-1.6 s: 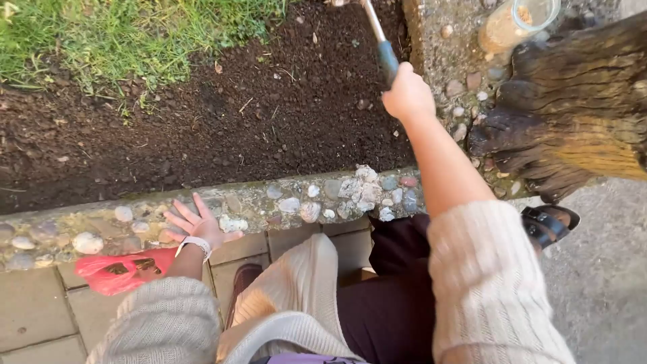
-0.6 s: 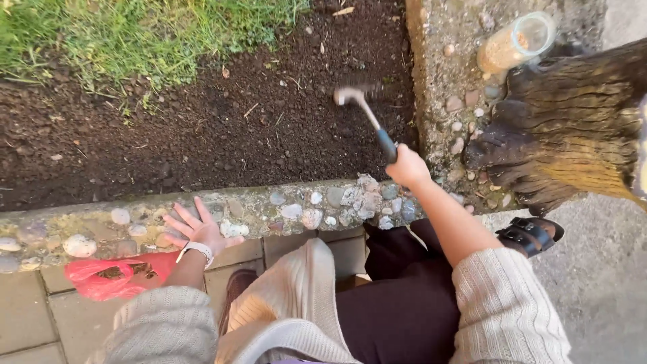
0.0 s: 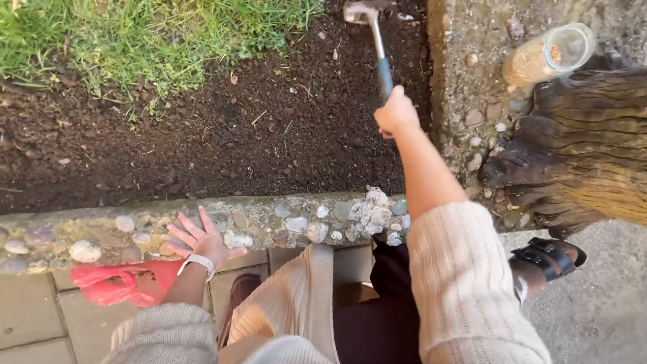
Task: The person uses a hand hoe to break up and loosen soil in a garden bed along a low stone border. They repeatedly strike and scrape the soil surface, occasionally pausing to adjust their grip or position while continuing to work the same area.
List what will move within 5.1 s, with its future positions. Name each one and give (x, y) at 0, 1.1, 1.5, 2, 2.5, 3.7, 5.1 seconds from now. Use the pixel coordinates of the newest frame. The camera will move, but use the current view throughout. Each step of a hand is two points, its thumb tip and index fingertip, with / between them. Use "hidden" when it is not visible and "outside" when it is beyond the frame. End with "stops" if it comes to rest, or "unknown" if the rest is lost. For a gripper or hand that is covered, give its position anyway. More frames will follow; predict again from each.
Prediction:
metal hand hoe with blue-black handle: (382, 59) (413, 80) (403, 141) (384, 174) (368, 104) (327, 96) (334, 116)
right hand: (386, 112)/(395, 100) (417, 138)/(418, 125) (419, 190)/(421, 180) (402, 221)/(414, 210) (381, 159)/(385, 143) (344, 151)/(351, 140) (328, 159)/(335, 155)

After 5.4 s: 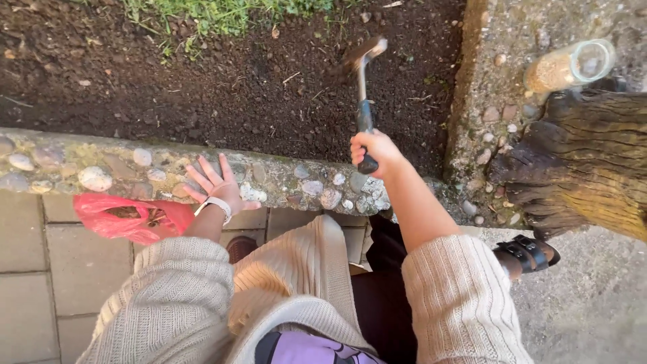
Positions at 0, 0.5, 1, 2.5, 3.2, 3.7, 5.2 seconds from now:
metal hand hoe with blue-black handle: (362, 100) (403, 38) (363, 75) (381, 98) (374, 82) (378, 103) (355, 138)
right hand: (351, 143)/(354, 137) (373, 104)/(387, 91) (353, 127)/(354, 114) (371, 130)/(378, 129) (362, 132)/(364, 118) (370, 141)/(376, 134) (356, 189)/(357, 181)

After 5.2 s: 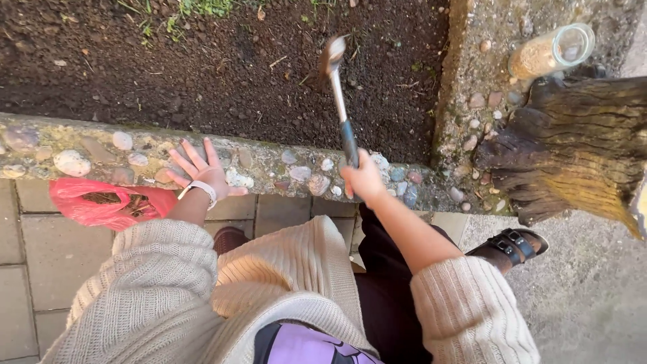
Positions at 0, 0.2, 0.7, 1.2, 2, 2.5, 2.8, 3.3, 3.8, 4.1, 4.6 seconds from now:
metal hand hoe with blue-black handle: (344, 120) (328, 154) (376, 67) (376, 97) (355, 60) (352, 114) (366, 136) (336, 110) (340, 58) (341, 98) (345, 146)
right hand: (345, 172)/(346, 164) (323, 204)/(325, 191) (361, 98)/(363, 95) (364, 139)/(370, 133) (353, 111)/(358, 104) (365, 159)/(367, 152) (383, 182)/(391, 176) (348, 154)/(350, 147) (347, 109)/(354, 101) (355, 143)/(363, 131) (359, 190)/(365, 179)

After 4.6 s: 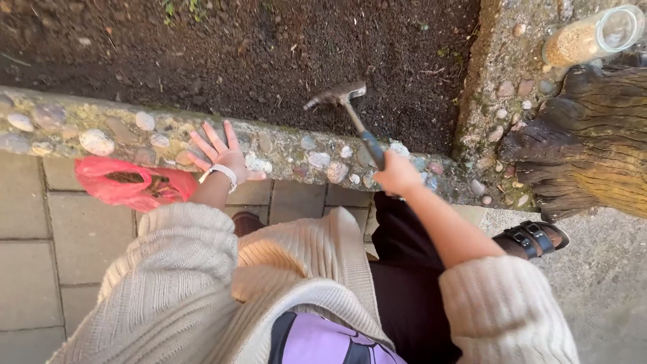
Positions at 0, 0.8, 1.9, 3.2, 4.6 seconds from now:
metal hand hoe with blue-black handle: (363, 132) (280, 66) (308, 99) (365, 150) (433, 163)
right hand: (376, 178)/(382, 167) (317, 102)/(318, 82) (324, 137)/(336, 130) (387, 194)/(390, 188) (445, 206)/(449, 208)

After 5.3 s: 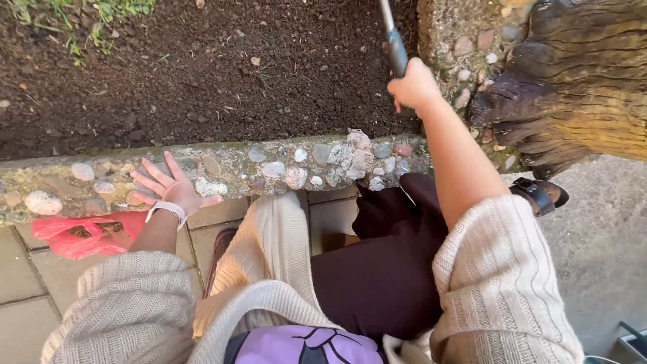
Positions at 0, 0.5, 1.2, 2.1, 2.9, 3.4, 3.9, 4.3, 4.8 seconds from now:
metal hand hoe with blue-black handle: (391, 32) (380, 106) (381, 28) (352, 74) (335, 63) (327, 108) (342, 90) (366, 124) (370, 148)
right hand: (396, 87)/(402, 77) (398, 152)/(403, 144) (388, 81)/(392, 70) (367, 127)/(376, 118) (354, 113)/(368, 101) (353, 152)/(362, 137) (367, 135)/(376, 123) (393, 165)/(401, 153) (395, 181)/(406, 156)

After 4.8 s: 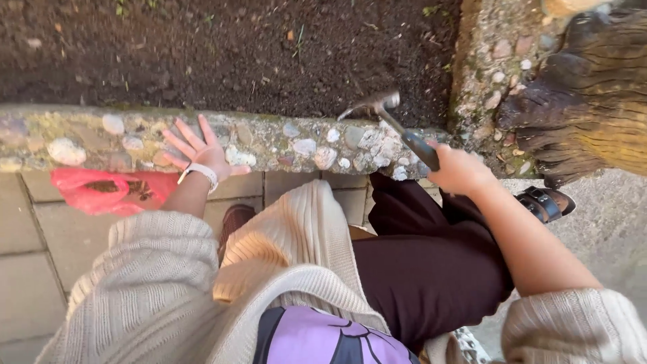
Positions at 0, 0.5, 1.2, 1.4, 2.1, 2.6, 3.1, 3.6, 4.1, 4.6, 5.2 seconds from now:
metal hand hoe with blue-black handle: (404, 134) (323, 106) (373, 85) (379, 94) (316, 70) (421, 113) (406, 112) (435, 138) (427, 136) (420, 111) outside
right hand: (427, 168)/(437, 147) (351, 147)/(357, 129) (406, 127)/(412, 114) (399, 138)/(410, 128) (355, 102)/(359, 94) (432, 158)/(449, 152) (426, 153)/(432, 141) (456, 181)/(465, 166) (439, 177)/(448, 169) (434, 157)/(444, 147) (434, 49)/(450, 23)

